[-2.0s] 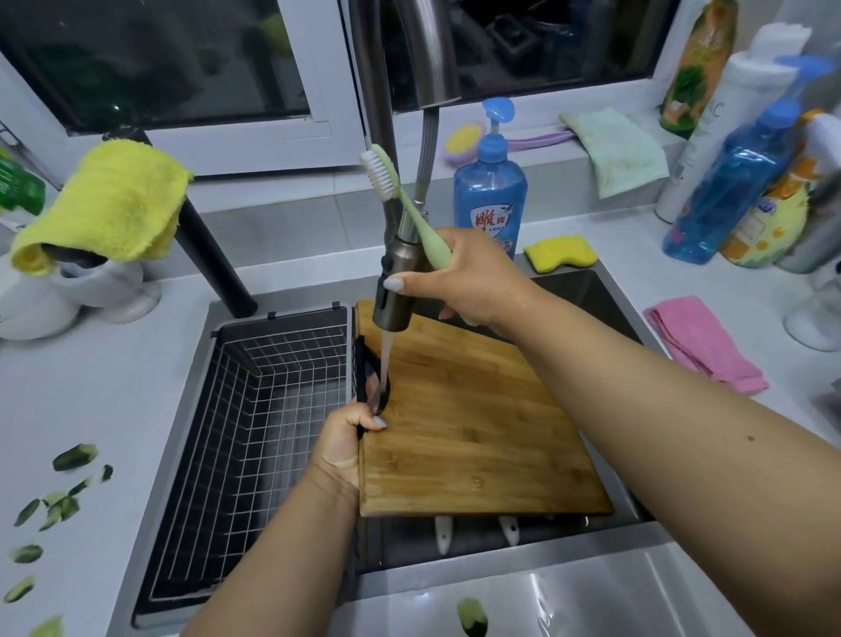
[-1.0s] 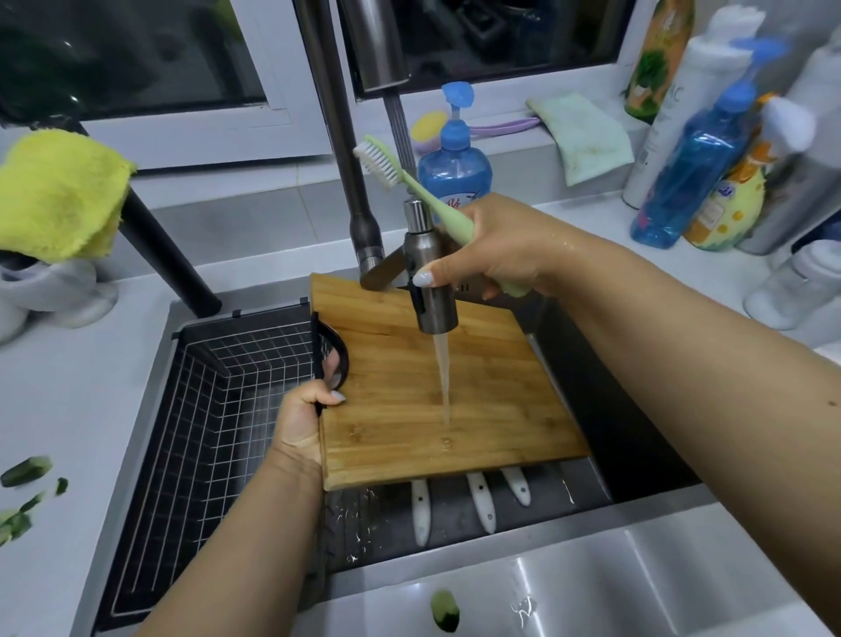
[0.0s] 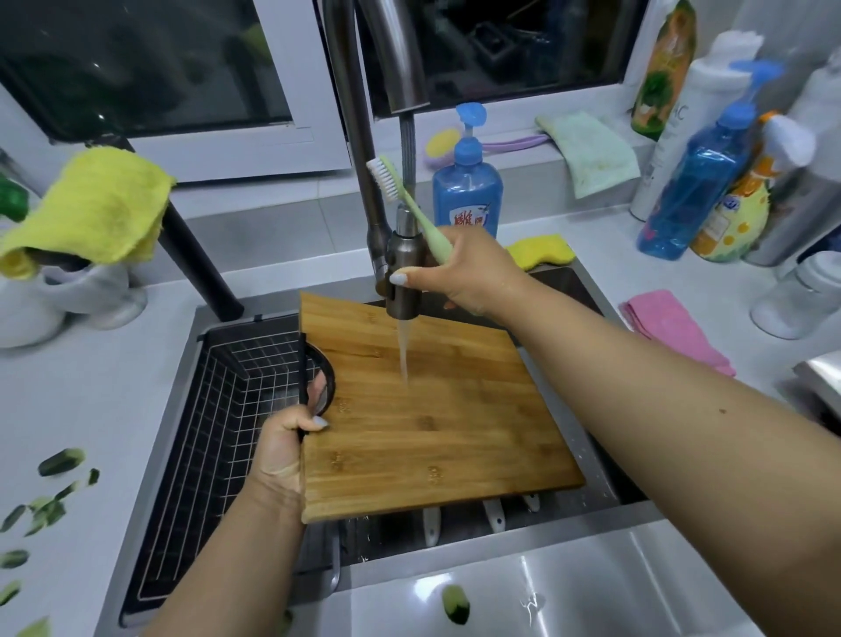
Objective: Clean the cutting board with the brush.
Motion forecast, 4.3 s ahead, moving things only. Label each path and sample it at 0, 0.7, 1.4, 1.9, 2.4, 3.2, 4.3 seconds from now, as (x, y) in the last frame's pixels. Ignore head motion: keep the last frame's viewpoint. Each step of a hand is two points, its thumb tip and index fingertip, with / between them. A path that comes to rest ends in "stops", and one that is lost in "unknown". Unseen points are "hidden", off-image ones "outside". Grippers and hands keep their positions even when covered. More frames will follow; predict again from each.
bamboo cutting board: (423, 410) (414, 417) (413, 414) (410, 405) (410, 407) (380, 399) (116, 402)
light green brush: (420, 221) (470, 212) (473, 192) (481, 103) (514, 341) (519, 377) (300, 379)
pull-out faucet spray head: (405, 273) (461, 239) (422, 240) (417, 162) (420, 170) stops
left hand: (323, 433)/(345, 376) (320, 415)/(349, 368) (304, 444)/(320, 377) (302, 438)/(319, 366) (303, 445)/(323, 375) (272, 380)/(285, 355) outside
right hand: (389, 275)/(409, 263) (445, 249)/(457, 229) (408, 239)/(430, 217) (402, 137)/(420, 130) (499, 355)/(510, 359) (505, 386)/(515, 394) (281, 394)/(301, 407)

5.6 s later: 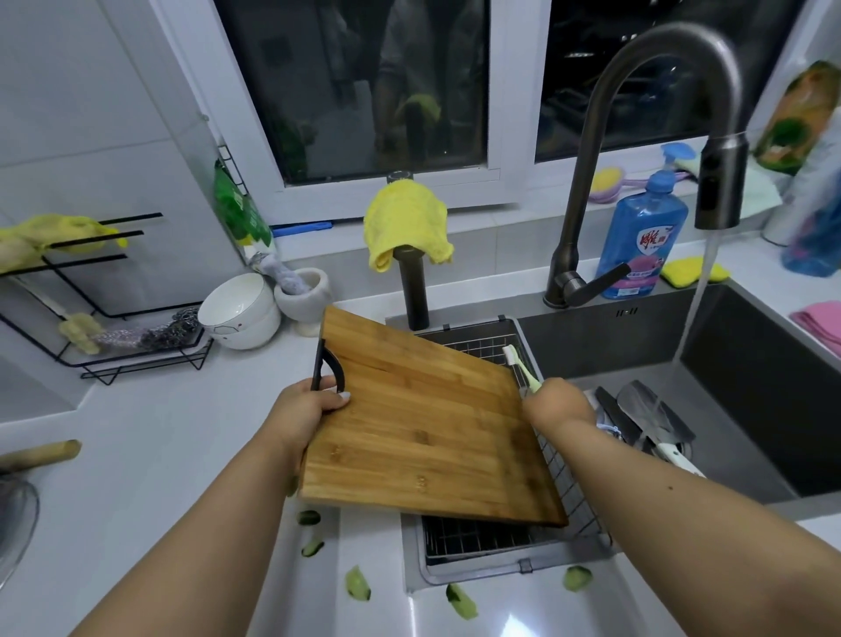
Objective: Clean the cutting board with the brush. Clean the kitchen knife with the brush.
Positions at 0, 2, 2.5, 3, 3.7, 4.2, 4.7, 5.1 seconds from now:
bamboo cutting board: (420, 423) (317, 470) stops
light green brush: (531, 378) (697, 446) (694, 420) (690, 409) (681, 397) (664, 397) (672, 396) (708, 374)
white-handled cleaver with rounded tip: (657, 431) (657, 431) (645, 433) (624, 424) stops
right hand: (533, 390)/(542, 406) (691, 444)/(699, 439) (679, 419)/(692, 429) (703, 419)/(680, 409) (690, 408)/(668, 394) (680, 411)/(658, 398) (684, 408)/(665, 399) (718, 389)/(702, 371)

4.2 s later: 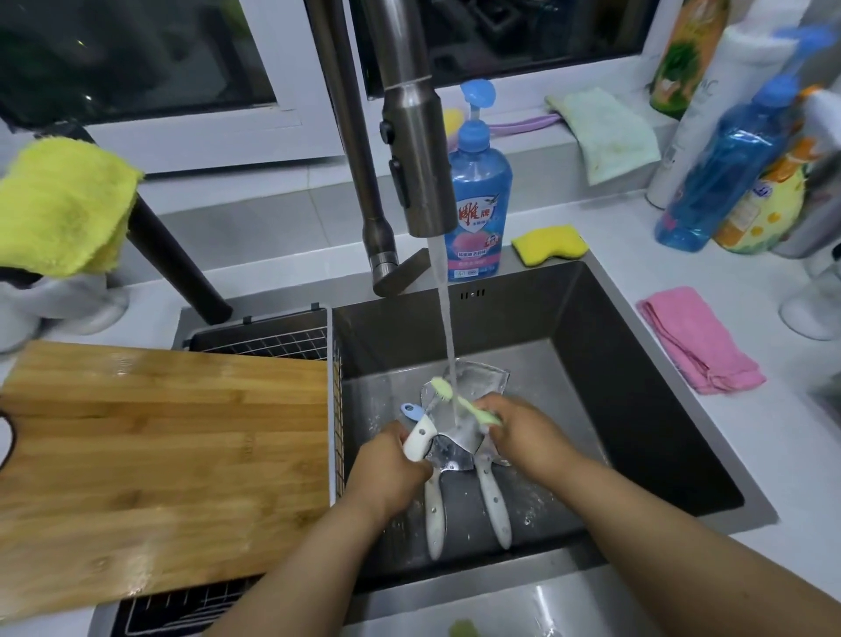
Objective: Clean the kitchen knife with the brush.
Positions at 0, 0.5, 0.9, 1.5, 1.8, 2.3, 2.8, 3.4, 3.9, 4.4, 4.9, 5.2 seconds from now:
light green brush: (474, 408) (491, 402) (521, 383) (474, 428) (476, 417) (491, 383) (500, 408) (471, 415) (494, 379) (501, 417) (473, 412) (498, 383)
white-handled cleaver with rounded tip: (442, 426) (445, 433) (442, 430) (447, 419) (447, 416) (450, 413) (441, 405) (437, 399) (445, 397) (435, 421) (438, 412) (439, 414)
left hand: (428, 458)/(413, 441) (423, 472)/(410, 447) (431, 472)/(431, 474) (459, 475)/(449, 477) (445, 481)/(440, 476) (444, 482)/(441, 474) (443, 471)/(444, 462) (449, 449)/(437, 459) (447, 465)/(434, 444) (425, 437)/(432, 450) (429, 438)/(435, 429) (427, 446)/(432, 434)
right hand: (488, 425)/(468, 409) (500, 418)/(484, 406) (526, 402)/(516, 378) (490, 441)/(471, 421) (492, 431)/(472, 413) (500, 395)/(482, 382) (511, 426)/(493, 403) (481, 431)/(461, 411) (502, 390)/(482, 372) (510, 433)/(495, 413) (484, 428)/(467, 405) (506, 397)/(491, 381)

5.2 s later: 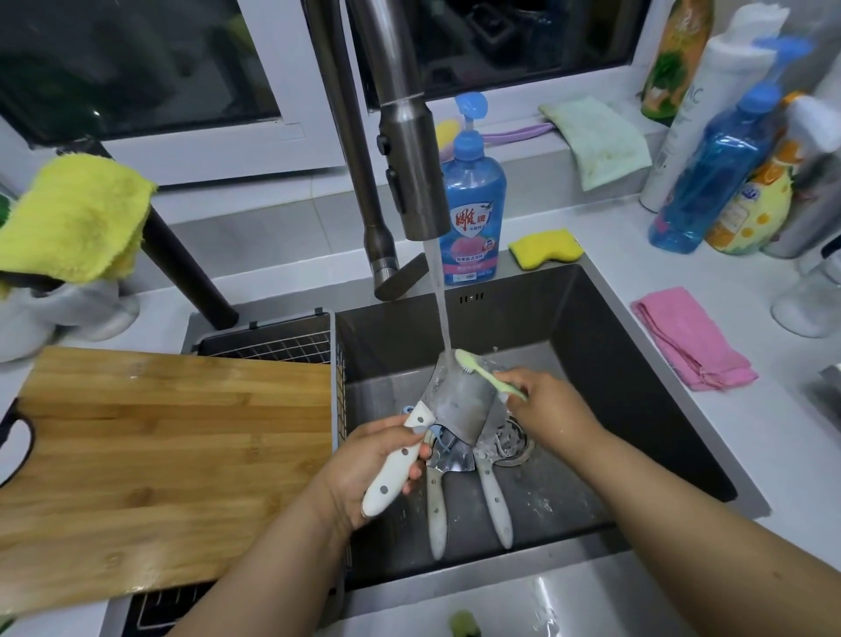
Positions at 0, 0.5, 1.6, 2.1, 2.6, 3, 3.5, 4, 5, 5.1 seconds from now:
light green brush: (497, 382) (491, 396) (447, 406) (457, 413) (498, 408) (503, 422) (510, 425) (500, 428) (473, 430) (473, 426)
white-handled cleaver with rounded tip: (439, 412) (416, 412) (272, 434) (302, 430) (308, 437) stops
white-handled pointed chef's knife: (484, 465) (484, 465) (484, 465) (484, 465) (484, 465) (484, 465) (485, 447) (461, 422) (444, 427) (444, 424)
left hand: (427, 442)/(433, 431) (414, 444)/(420, 414) (261, 455)/(269, 453) (298, 456)/(286, 450) (402, 407)/(408, 416) (471, 435)/(469, 443) (506, 478)/(484, 476) (464, 454)/(440, 450) (426, 461)/(405, 446) (426, 460)/(406, 444)
right hand: (505, 396)/(490, 381) (500, 408)/(486, 391) (457, 419)/(448, 407) (465, 427)/(458, 407) (507, 423)/(494, 407) (517, 430)/(511, 430) (522, 431)/(518, 429) (511, 438)/(506, 436) (492, 446)/(485, 443) (493, 445)/(486, 438)

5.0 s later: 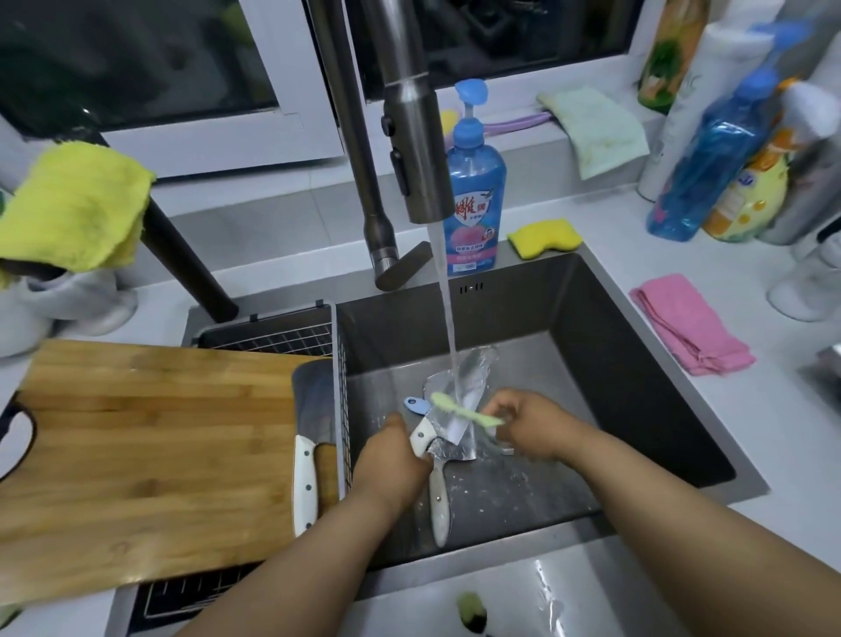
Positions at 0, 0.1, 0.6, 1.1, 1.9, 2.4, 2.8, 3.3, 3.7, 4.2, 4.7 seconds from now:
light green brush: (476, 416) (476, 413) (500, 388) (497, 390) (479, 402) (496, 387) (518, 361) (511, 369) (491, 390) (472, 404) (513, 359)
white-handled pointed chef's knife: (447, 414) (447, 411) (452, 409) (449, 406) (446, 394) (455, 398) (460, 402) (452, 397) (446, 394) (455, 396) (446, 406)
left hand: (429, 448)/(408, 434) (430, 447)/(409, 432) (428, 441)/(411, 426) (423, 436)/(401, 420) (457, 441)/(440, 441) (454, 446)/(445, 445) (458, 453)/(450, 448) (449, 448)/(443, 448) (447, 444)/(438, 443) (451, 445)/(444, 443) (439, 435)/(431, 448)
right hand: (494, 433)/(488, 429) (496, 431)/(489, 424) (513, 409)/(505, 402) (507, 409)/(502, 403) (492, 417)/(487, 411) (511, 407)/(503, 400) (527, 378)/(523, 374) (521, 386)/(517, 386) (510, 406)/(503, 403) (487, 419)/(483, 416) (518, 372)/(520, 372)

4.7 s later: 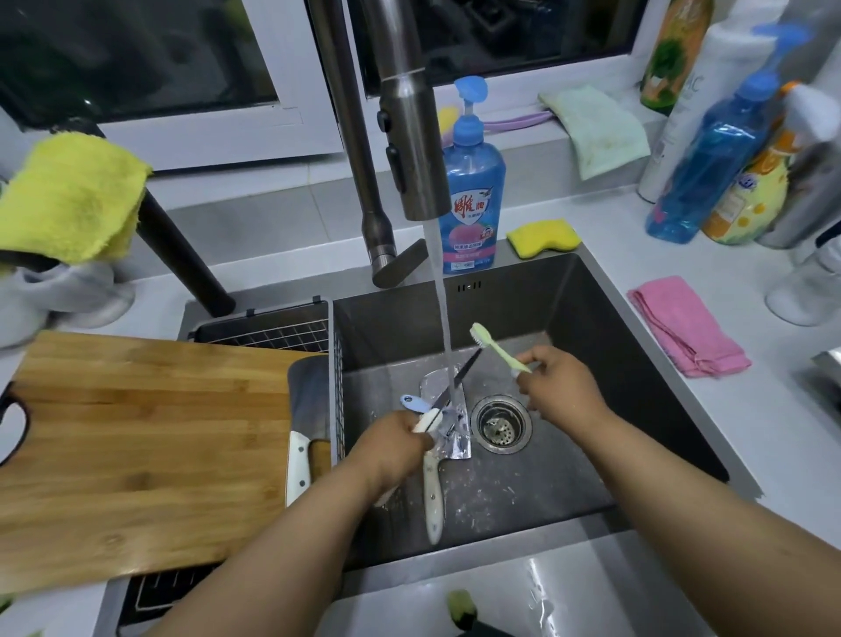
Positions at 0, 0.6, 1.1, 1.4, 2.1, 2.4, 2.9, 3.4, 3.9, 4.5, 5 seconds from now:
light green brush: (509, 359) (488, 367) (464, 377) (439, 382) (440, 399) (452, 405) (465, 403) (466, 416) (480, 415) (507, 407) (500, 422)
white-handled pointed chef's knife: (440, 405) (435, 398) (387, 379) (353, 388) (293, 433) (308, 433) (322, 440) stops
white-handled rectangular cleaver: (445, 444) (445, 444) (445, 444) (445, 444) (445, 444) (445, 444) (445, 444) (445, 444) (444, 440) (448, 435) (463, 419)
left hand: (433, 434)/(425, 446) (432, 414)/(432, 418) (390, 397)/(385, 401) (353, 412)/(354, 411) (305, 447)/(300, 453) (326, 450)/(305, 450) (317, 401)/(328, 407) (440, 442)/(432, 447) (442, 471)/(431, 467) (442, 456)/(414, 443) (442, 454)/(420, 451)
right hand: (513, 372)/(515, 372) (496, 381)/(494, 382) (470, 391)/(471, 391) (449, 393)/(447, 395) (450, 413)/(446, 413) (461, 420)/(459, 420) (477, 419)/(477, 419) (481, 427)/(480, 429) (491, 421)/(489, 424) (517, 419)/(510, 417) (511, 433)/(506, 432)

